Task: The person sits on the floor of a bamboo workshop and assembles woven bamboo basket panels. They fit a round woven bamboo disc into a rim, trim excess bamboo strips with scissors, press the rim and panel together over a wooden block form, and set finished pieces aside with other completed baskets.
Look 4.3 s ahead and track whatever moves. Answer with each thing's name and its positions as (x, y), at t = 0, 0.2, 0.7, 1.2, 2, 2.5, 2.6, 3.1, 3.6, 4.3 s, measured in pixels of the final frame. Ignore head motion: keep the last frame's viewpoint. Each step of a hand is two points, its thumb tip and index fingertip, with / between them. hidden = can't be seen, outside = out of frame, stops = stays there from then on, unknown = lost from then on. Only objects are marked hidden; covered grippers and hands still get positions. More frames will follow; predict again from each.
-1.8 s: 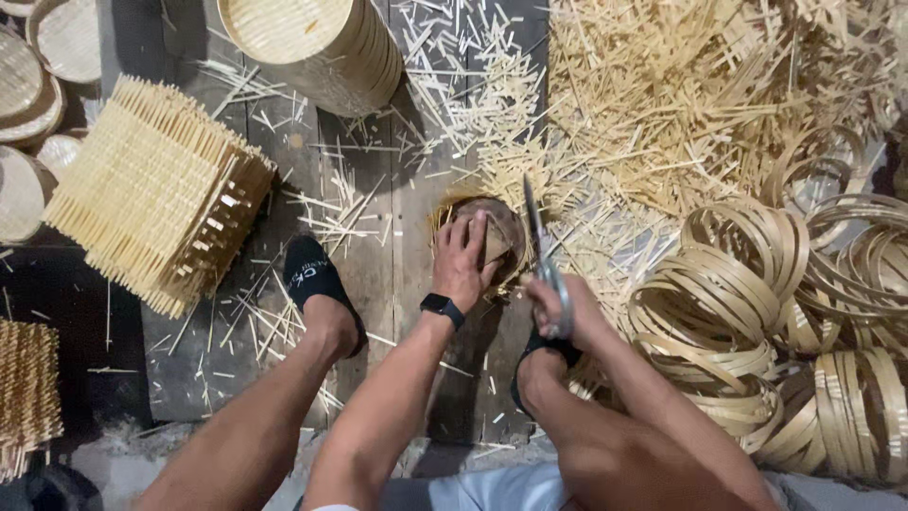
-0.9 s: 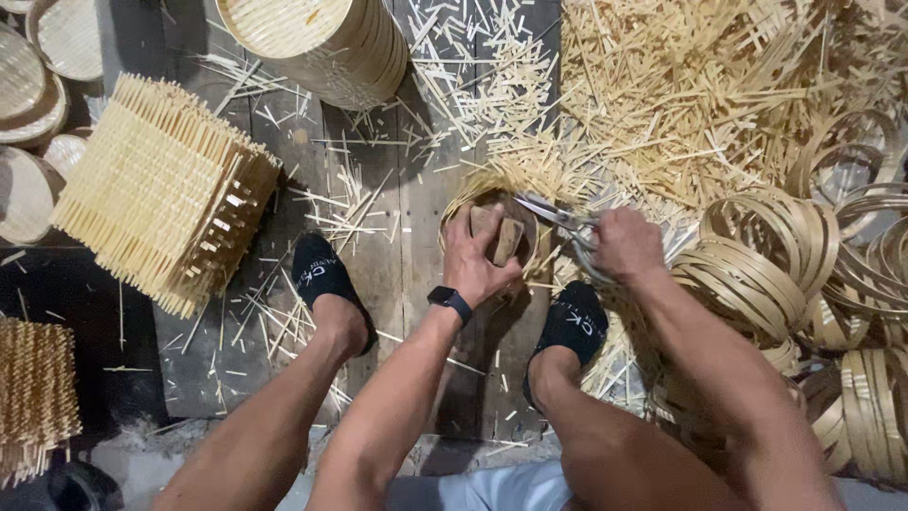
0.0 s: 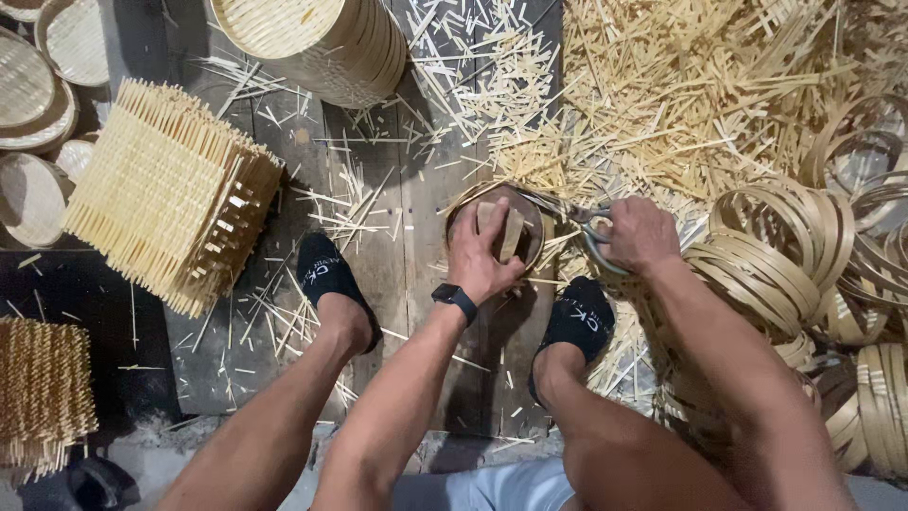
large metal scissors: (576, 217) (573, 219) (580, 221) (581, 222) (578, 223) (572, 223) (569, 222) (644, 175) (648, 183) (648, 183)
round wooden block form: (499, 230) (501, 234) (496, 236) (502, 238) (494, 233) (498, 237) (500, 239) (500, 243) (519, 253) (514, 255)
round woven bamboo basket: (495, 230) (497, 234) (493, 235) (497, 236) (491, 234) (494, 237) (495, 239) (498, 243) (517, 254) (512, 256)
left hand: (515, 261)/(504, 196) (510, 274)/(516, 209) (516, 266)/(505, 205) (516, 275)/(510, 215) (513, 257)/(467, 205) (506, 269)/(497, 205) (505, 272)/(504, 206) (474, 196)/(467, 209) (507, 202)/(498, 203) (472, 252)/(472, 260)
right hand: (594, 233)/(616, 218) (596, 236)/(610, 219) (593, 236)/(611, 223) (596, 237)/(614, 220) (599, 236)/(614, 224) (584, 235)/(606, 209) (589, 232)/(604, 216) (613, 223)/(641, 196) (554, 236)/(562, 236) (557, 259)/(559, 262)

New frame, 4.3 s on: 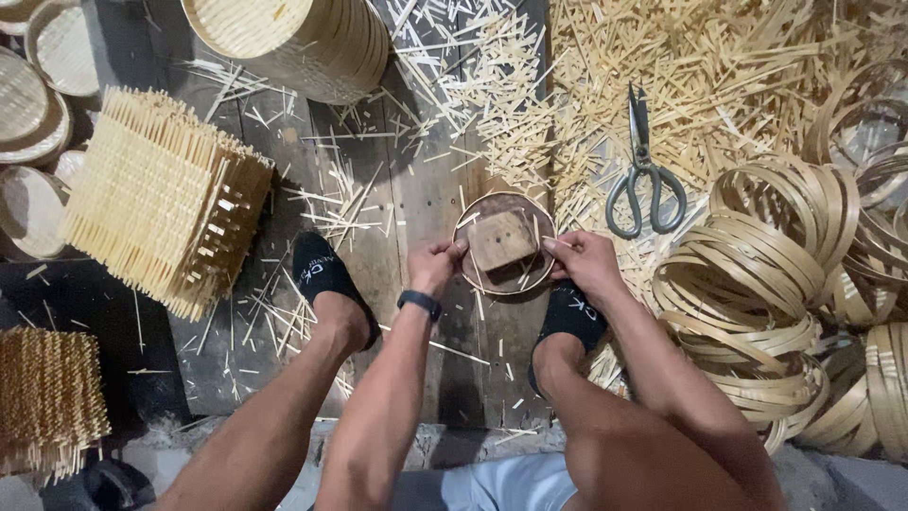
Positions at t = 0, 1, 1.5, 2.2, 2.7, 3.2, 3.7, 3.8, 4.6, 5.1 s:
round wooden block form: (505, 243) (536, 262) (545, 277) (548, 264) (547, 255) (540, 255) (489, 222) stops
round woven bamboo basket: (505, 244) (484, 239) (444, 228) (452, 135) outside outside outside stops
woven bamboo panel: (149, 194) (149, 194) (149, 194) (149, 194) (149, 194) (149, 194) (149, 194) (149, 194) (169, 186) (178, 181)
left hand: (463, 241)/(464, 249) (442, 216)/(458, 235) (494, 261)/(478, 235) (415, 203)/(436, 180) (251, 38)/(264, 9) (248, 31)/outside (439, 207)/(435, 195) (373, 193)/(349, 183) (207, 245)/(206, 230) (199, 257)/(178, 217)
right hand: (548, 245)/(551, 247) (556, 254)/(542, 235) (575, 275)/(547, 247) (577, 261)/(549, 241) (575, 250)/(550, 232) (563, 250)/(540, 226) (519, 219)/(520, 224) (526, 227)/(524, 240) (543, 249)/(538, 256) (547, 247)/(541, 252)

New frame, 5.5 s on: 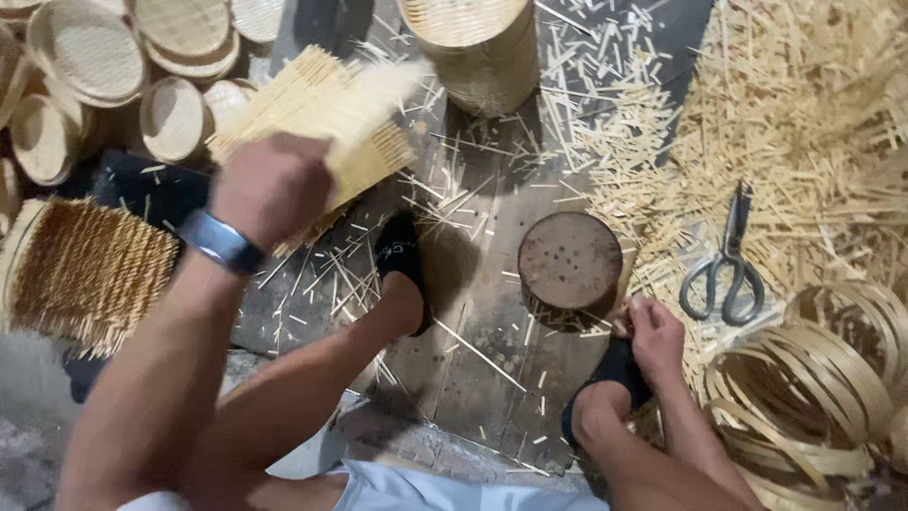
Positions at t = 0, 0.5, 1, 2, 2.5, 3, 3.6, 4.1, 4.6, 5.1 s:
woven bamboo panel: (348, 114) (581, 269) (567, 265) (562, 275) stops
bamboo rim ring: hidden hidden hidden outside (804, 386) (660, 364) (579, 294) (562, 280) stops
left hand: (323, 164)/(322, 160) (545, 307)/(534, 281) (521, 264)/(499, 228) (577, 325)/(598, 267) (679, 291)/(719, 292) (577, 269)/(586, 302) (524, 255)/(521, 247) (517, 264)/(510, 253) stops
right hand: (635, 297)/(620, 302) (616, 284)/(620, 276) (609, 282)/(622, 279) outside outside (793, 315)/(738, 343) (641, 293)/(652, 288) (614, 286)/(625, 274) (608, 290)/(619, 283) (609, 290)/(618, 280)

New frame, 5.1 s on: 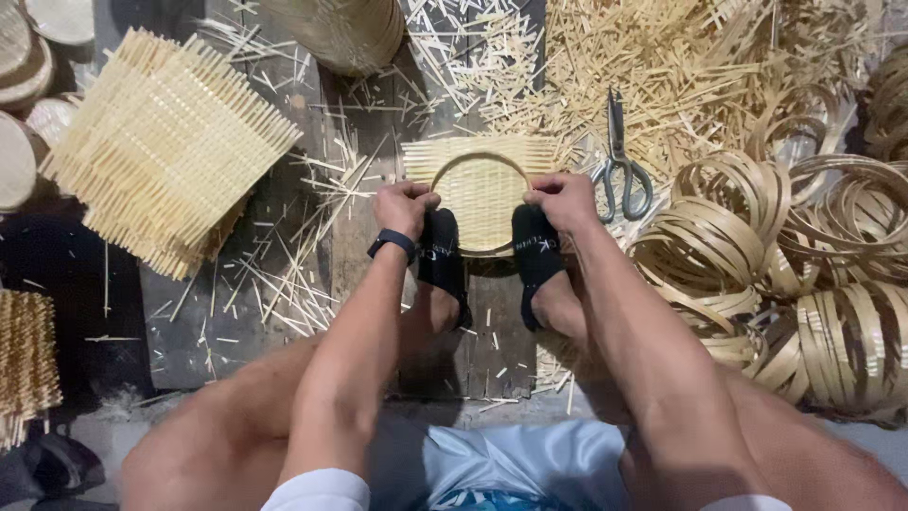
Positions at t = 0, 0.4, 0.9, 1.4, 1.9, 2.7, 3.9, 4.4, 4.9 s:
large metal scissors: (619, 162) (619, 162) (619, 162) (619, 162) (619, 162) (619, 158) (556, 196) (558, 188) (560, 185)
round wooden block form: hidden hidden hidden hidden hidden (510, 177) (495, 179) stops
woven bamboo panel: (480, 194) (483, 178) (483, 179) (481, 184) (482, 187) (503, 182) (491, 181) stops
bamboo rim ring: (481, 203) (481, 194) (479, 186) (481, 181) (482, 184) (506, 180) (493, 178) stops
left hand: (433, 199)/(425, 189) (469, 147)/(472, 137) (469, 138)/(472, 134) (472, 131)/(473, 129) (472, 126)/(470, 131) (529, 208)/(483, 155) (516, 203)/(472, 153) (495, 218)/(490, 147) (505, 201)/(474, 145)
right hand: (526, 195)/(531, 185) (459, 251)/(466, 195) (456, 225)/(458, 195) (484, 139)/(496, 146) (507, 134)/(511, 145) (608, 189)/(637, 176) (569, 204)/(590, 188) (579, 190)/(593, 190) (568, 195)/(582, 177)

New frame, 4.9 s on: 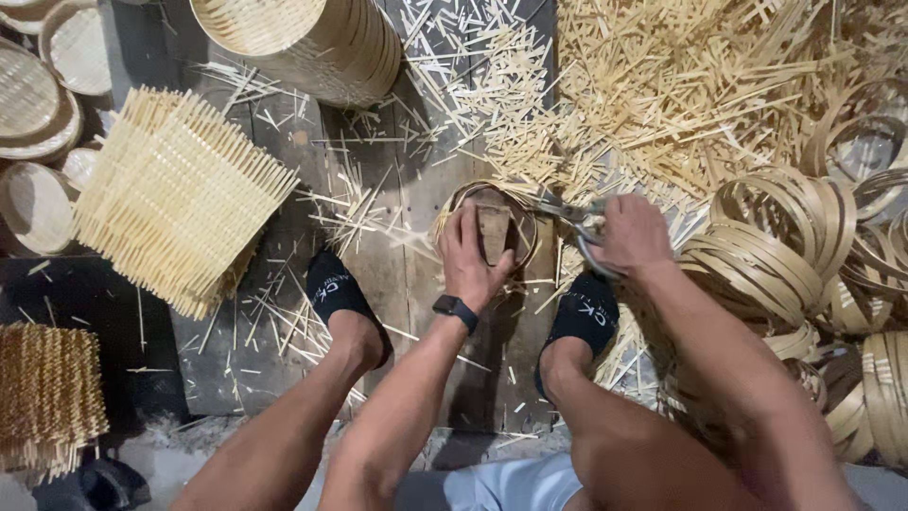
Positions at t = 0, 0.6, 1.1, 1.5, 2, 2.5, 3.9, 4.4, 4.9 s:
large metal scissors: (576, 220) (575, 221) (577, 220) (572, 217) (570, 221) (585, 218) (629, 193) stops
round wooden block form: (490, 229) (488, 232) (490, 229) (493, 230) (494, 231) (493, 235) (515, 260) (510, 246) (516, 249)
woven bamboo panel: (488, 229) (485, 232) (489, 229) (491, 230) (492, 231) (492, 235) (513, 260) (510, 250) (492, 241)
bamboo rim ring: (488, 229) (485, 232) (489, 229) (491, 230) (492, 231) (492, 235) (513, 260) (510, 250) (492, 241)
left hand: (509, 252)/(469, 195) (505, 258)/(482, 203) (511, 257)/(496, 203) (495, 268)/(516, 218) (508, 262)/(483, 198) (492, 269)/(512, 206) (476, 248)/(472, 244) (488, 275)/(490, 268) (478, 264)/(465, 233)
right hand: (584, 235)/(600, 213) (596, 226)/(610, 214) (587, 234)/(610, 219) (585, 230)/(608, 206) (582, 239)/(597, 217) (608, 228)/(617, 229) (553, 262)/(555, 261) (548, 270)/(545, 274) (542, 264)/(564, 226)

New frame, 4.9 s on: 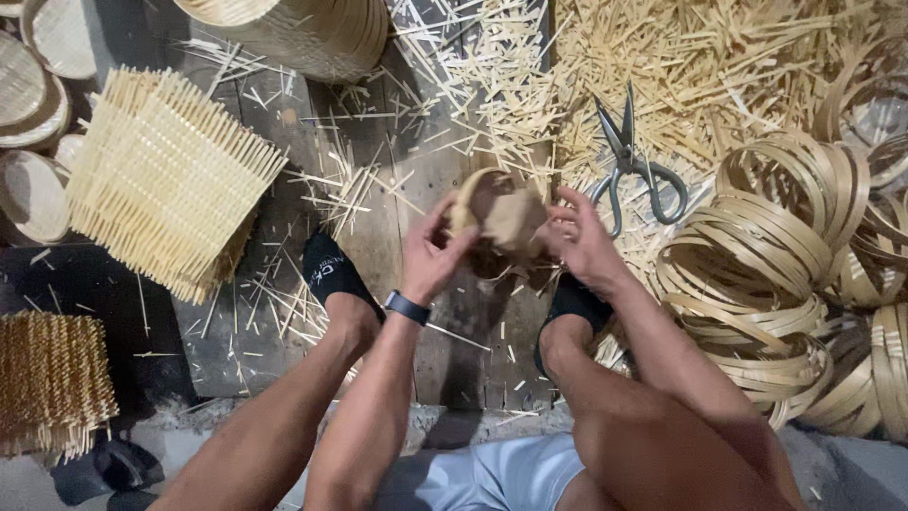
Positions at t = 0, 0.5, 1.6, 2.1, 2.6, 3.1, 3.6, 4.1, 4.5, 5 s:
round wooden block form: (509, 220) (533, 218) (541, 255) (544, 245) (541, 239) (493, 185) (485, 193) hidden hidden hidden
woven bamboo panel: (485, 213) (518, 198) (444, 179) outside outside outside stops
bamboo rim ring: (485, 213) (518, 198) (444, 179) outside outside outside stops
woven bamboo panel: (184, 175) (184, 175) (184, 175) (184, 175) (184, 175) (184, 175) (198, 158) (487, 201) (485, 202) (474, 211)
left hand: (471, 237)/(457, 206) (505, 194)/(505, 187) (490, 213)/(488, 191) outside outside (445, 185)/(439, 175) (229, 177)/(217, 162) (483, 249)/(475, 220) (433, 211)/(424, 204) (389, 203)/(352, 184)
right hand: (535, 235)/(560, 195) (527, 229)/(547, 212) (556, 269)/(553, 236) (567, 254)/(554, 227) (560, 246)/(556, 217) (525, 200)/(529, 211) (556, 212)/(546, 221) (530, 202)/(540, 187) (532, 206)/(544, 193) (897, 238)/outside

